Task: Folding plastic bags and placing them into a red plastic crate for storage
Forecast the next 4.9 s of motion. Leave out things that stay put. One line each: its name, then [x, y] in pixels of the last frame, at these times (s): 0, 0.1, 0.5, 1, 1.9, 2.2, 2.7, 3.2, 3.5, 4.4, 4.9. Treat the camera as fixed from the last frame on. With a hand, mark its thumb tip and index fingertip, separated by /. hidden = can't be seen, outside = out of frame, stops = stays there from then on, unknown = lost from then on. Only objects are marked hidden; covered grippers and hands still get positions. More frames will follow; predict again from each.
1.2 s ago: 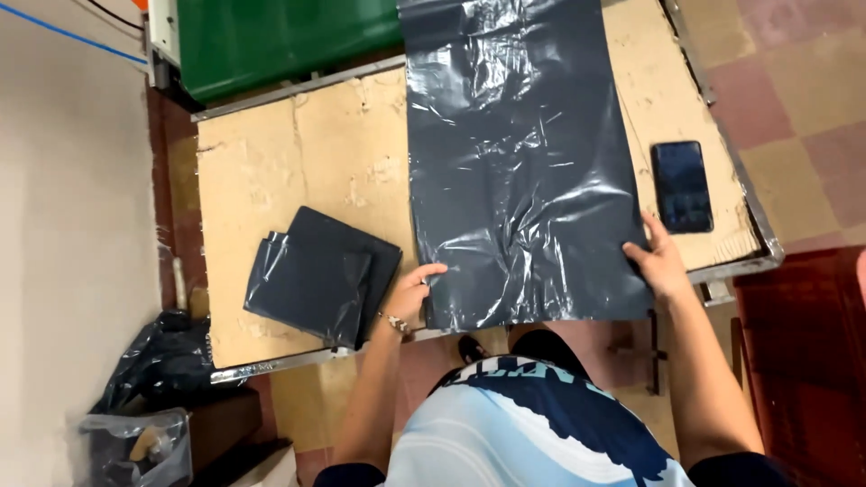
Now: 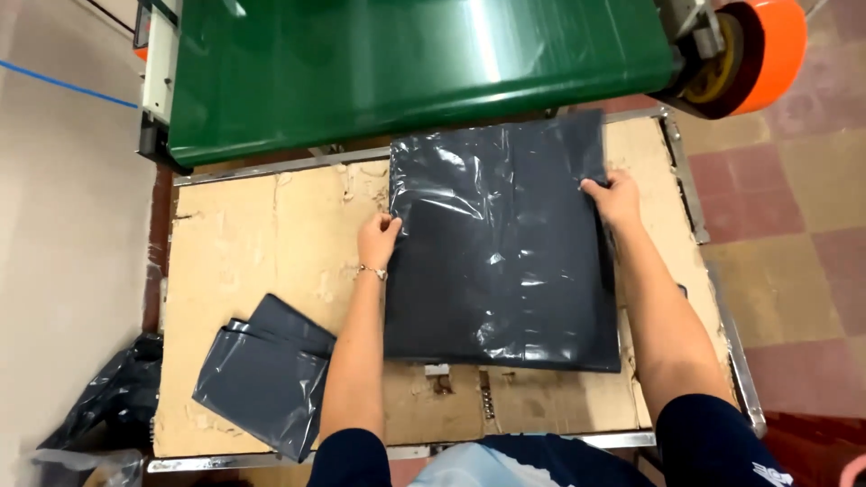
black plastic bag: [501, 243] [501, 243] [510, 238] [512, 239] [507, 300] [513, 310] [558, 331] [571, 335] [619, 390] [497, 373] [347, 359]
stack of folded black plastic bags: [268, 375] [268, 375] [268, 375] [268, 375] [268, 375] [268, 375] [268, 375] [268, 375] [268, 375] [302, 364] [251, 389]
left hand: [400, 218]/[394, 220] [397, 217]/[391, 221] [505, 245]/[491, 215] [482, 223]/[489, 212] [432, 356]/[425, 323] [449, 386]/[442, 380] [495, 292]/[492, 310] [529, 302]/[511, 285] [534, 389]/[529, 377] [260, 333]/[254, 335] [221, 372]/[269, 347]
right hand: [585, 180]/[593, 179] [581, 178]/[591, 175] [572, 178]/[603, 164] [580, 174]/[589, 164] [574, 368]/[564, 319] [465, 394]/[455, 351] [586, 393]/[571, 388] [589, 402]/[590, 407] [611, 381]/[620, 365] [530, 394]/[537, 380] [375, 395]/[392, 375]

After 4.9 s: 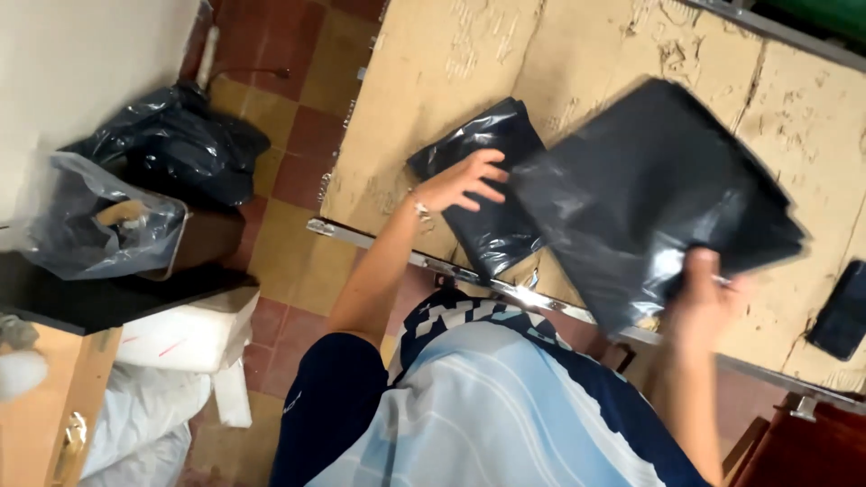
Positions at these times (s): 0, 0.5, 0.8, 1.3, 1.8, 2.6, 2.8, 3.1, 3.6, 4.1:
black plastic bag: [652, 200] [507, 180] [511, 178] [518, 174] [539, 220] outside outside outside outside outside
left hand: [483, 153]/[499, 153] [442, 143]/[435, 134] [488, 166]/[469, 121] [493, 161]/[475, 117] [530, 159]/[527, 137] [804, 431]/[824, 422] [838, 458]/[849, 451] outside outside/[856, 478] [790, 435]/[781, 421]
right hand: [700, 247]/[715, 236] [544, 216]/[559, 202] [490, 247]/[504, 217] [465, 277]/[459, 234] [568, 244]/[611, 196] outside outside outside outside outside

